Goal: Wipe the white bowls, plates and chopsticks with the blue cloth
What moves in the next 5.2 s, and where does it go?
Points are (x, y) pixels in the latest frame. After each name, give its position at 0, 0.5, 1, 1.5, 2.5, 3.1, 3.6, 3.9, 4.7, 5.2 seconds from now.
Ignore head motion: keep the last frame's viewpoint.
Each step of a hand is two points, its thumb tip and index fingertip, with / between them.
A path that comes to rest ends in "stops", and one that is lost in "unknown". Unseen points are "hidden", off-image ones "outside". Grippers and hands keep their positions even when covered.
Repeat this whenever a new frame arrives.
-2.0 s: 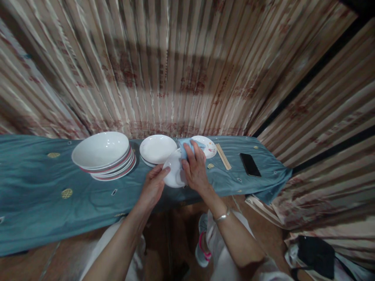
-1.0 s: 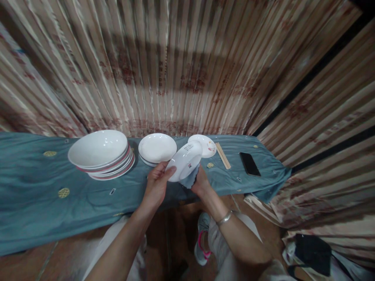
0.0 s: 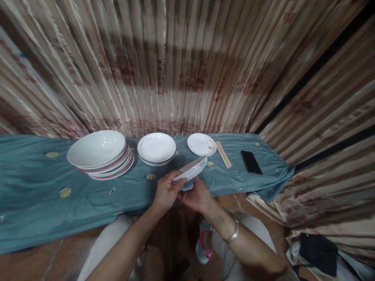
small white floral plate: (190, 169) (194, 171) (194, 171) (192, 173) (194, 170) (193, 172) (194, 172) (194, 172) (195, 172) (199, 169)
light blue cloth: (187, 186) (198, 187) (206, 185) (210, 183) (218, 168) (205, 162) (188, 160) (179, 166) (200, 184) (213, 167)
left hand: (185, 179)/(185, 179) (192, 184)/(193, 182) (195, 186)/(196, 186) (195, 190)/(197, 188) (182, 179)/(177, 172) (183, 180)/(176, 173) (185, 181)/(177, 173) (184, 182)/(176, 174) (185, 182)/(177, 173) (188, 178)/(181, 170)
right hand: (187, 174)/(181, 172) (199, 172)/(191, 170) (214, 165)/(200, 166) (206, 170)/(204, 169) (209, 172)/(211, 169) (198, 169)/(197, 163) (182, 167)/(182, 157) (178, 167)/(172, 163) (193, 172)/(198, 190) (215, 162)/(216, 169)

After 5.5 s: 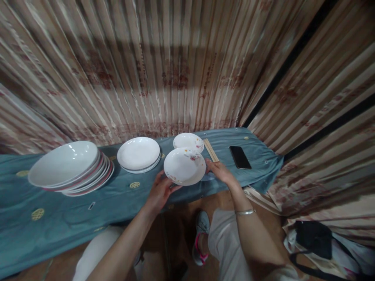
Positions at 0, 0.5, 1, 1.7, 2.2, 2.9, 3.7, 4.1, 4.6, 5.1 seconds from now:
small white floral plate: (185, 166) (191, 149) (190, 144) stops
light blue cloth: (208, 176) (203, 169) (200, 165) (200, 165) (199, 164) (184, 165) (155, 175) (155, 184) (161, 172) (166, 162)
left hand: (174, 178)/(168, 170) (184, 157)/(177, 153) (181, 151)/(177, 149) (181, 152)/(179, 148) (182, 151)/(176, 149) (183, 168)/(180, 161) (150, 173)/(153, 173) (148, 174)/(150, 176) (131, 172)/(133, 171) (134, 174)/(120, 168)
right hand: (205, 159)/(206, 174) (201, 154)/(199, 160) (199, 148)/(199, 155) (198, 150)/(199, 156) (196, 151)/(198, 157) (185, 148)/(181, 154) (160, 169)/(162, 168) (162, 169)/(160, 158) (162, 164)/(166, 170) (160, 150)/(160, 148)

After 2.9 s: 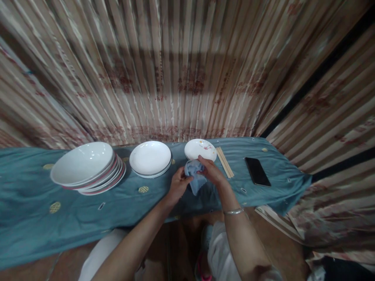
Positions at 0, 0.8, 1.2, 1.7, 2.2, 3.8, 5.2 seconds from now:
light blue cloth: (195, 174) (166, 183) (164, 193) (171, 180) (176, 168) (175, 179) (155, 180)
white plate with dark rim: (150, 157) (150, 157) (150, 157) (150, 157) (149, 158) (150, 159) (165, 178)
left hand: (195, 178)/(191, 169) (161, 181)/(163, 180) (159, 181)/(160, 183) (142, 177)/(144, 175) (144, 178)/(132, 169) unknown
right hand: (198, 156)/(193, 162) (171, 176)/(172, 175) (173, 177)/(171, 165) (173, 172)/(176, 178) (171, 156)/(171, 153) (173, 164)/(173, 156) (153, 186)/(144, 182)

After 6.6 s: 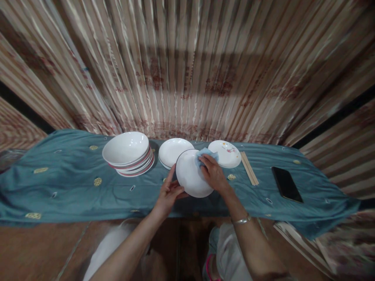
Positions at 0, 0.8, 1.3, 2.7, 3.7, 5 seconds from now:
light blue cloth: (206, 157) (193, 158) (184, 169) (182, 183) (187, 183) (203, 164)
white plate with dark rim: (195, 173) (197, 175) (196, 173) (192, 172) (188, 169) (187, 172)
left hand: (186, 187)/(174, 165) (186, 188)/(175, 166) (185, 187)/(174, 166) (176, 175)/(171, 165) (173, 176)/(166, 164) (172, 176)/(165, 166)
right hand: (202, 167)/(197, 158) (189, 171)/(185, 158) (182, 177)/(175, 165) (183, 190)/(179, 195) (191, 197)/(189, 204) (205, 172)/(201, 175)

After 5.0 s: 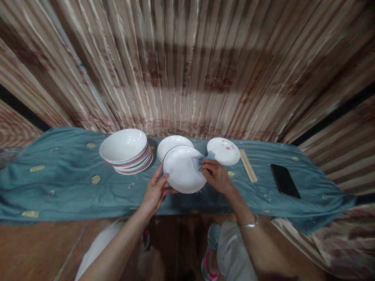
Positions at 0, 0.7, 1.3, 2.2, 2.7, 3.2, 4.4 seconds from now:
light blue cloth: (202, 162) (205, 157) (197, 159) (185, 170) (191, 170) (200, 153) (197, 152)
white plate with dark rim: (185, 169) (194, 179) (197, 182) (192, 177) (187, 173) (188, 173) (185, 172)
left hand: (171, 174)/(164, 163) (178, 180)/(175, 168) (180, 182)/(178, 170) (177, 178)/(175, 168) (173, 176)/(169, 164) (172, 175)/(168, 164) (186, 183)/(186, 179)
right hand: (204, 169)/(200, 172) (205, 165)/(199, 159) (194, 172)/(188, 162) (185, 187)/(182, 190) (191, 180)/(193, 188) (202, 167)/(199, 168) (195, 178)/(198, 153)

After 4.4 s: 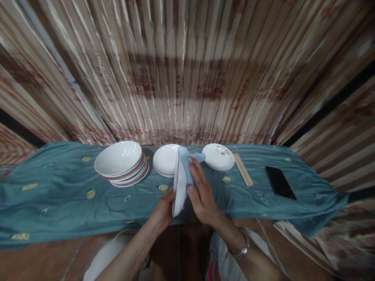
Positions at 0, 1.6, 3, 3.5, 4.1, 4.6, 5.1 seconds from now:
light blue cloth: (189, 162) (181, 174) hidden (168, 183) (187, 170) (203, 159) (199, 177)
white plate with dark rim: (179, 182) (171, 181) (187, 191) (180, 182) (175, 174) (183, 173) (179, 170)
left hand: (182, 192)/(182, 189) (179, 189)/(183, 185) (186, 195)/(187, 188) (179, 190)/(180, 183) (173, 187)/(174, 180) (174, 186)/(172, 181) (173, 184)/(170, 178)
right hand: (188, 188)/(189, 164) (173, 212)/(179, 179) unknown

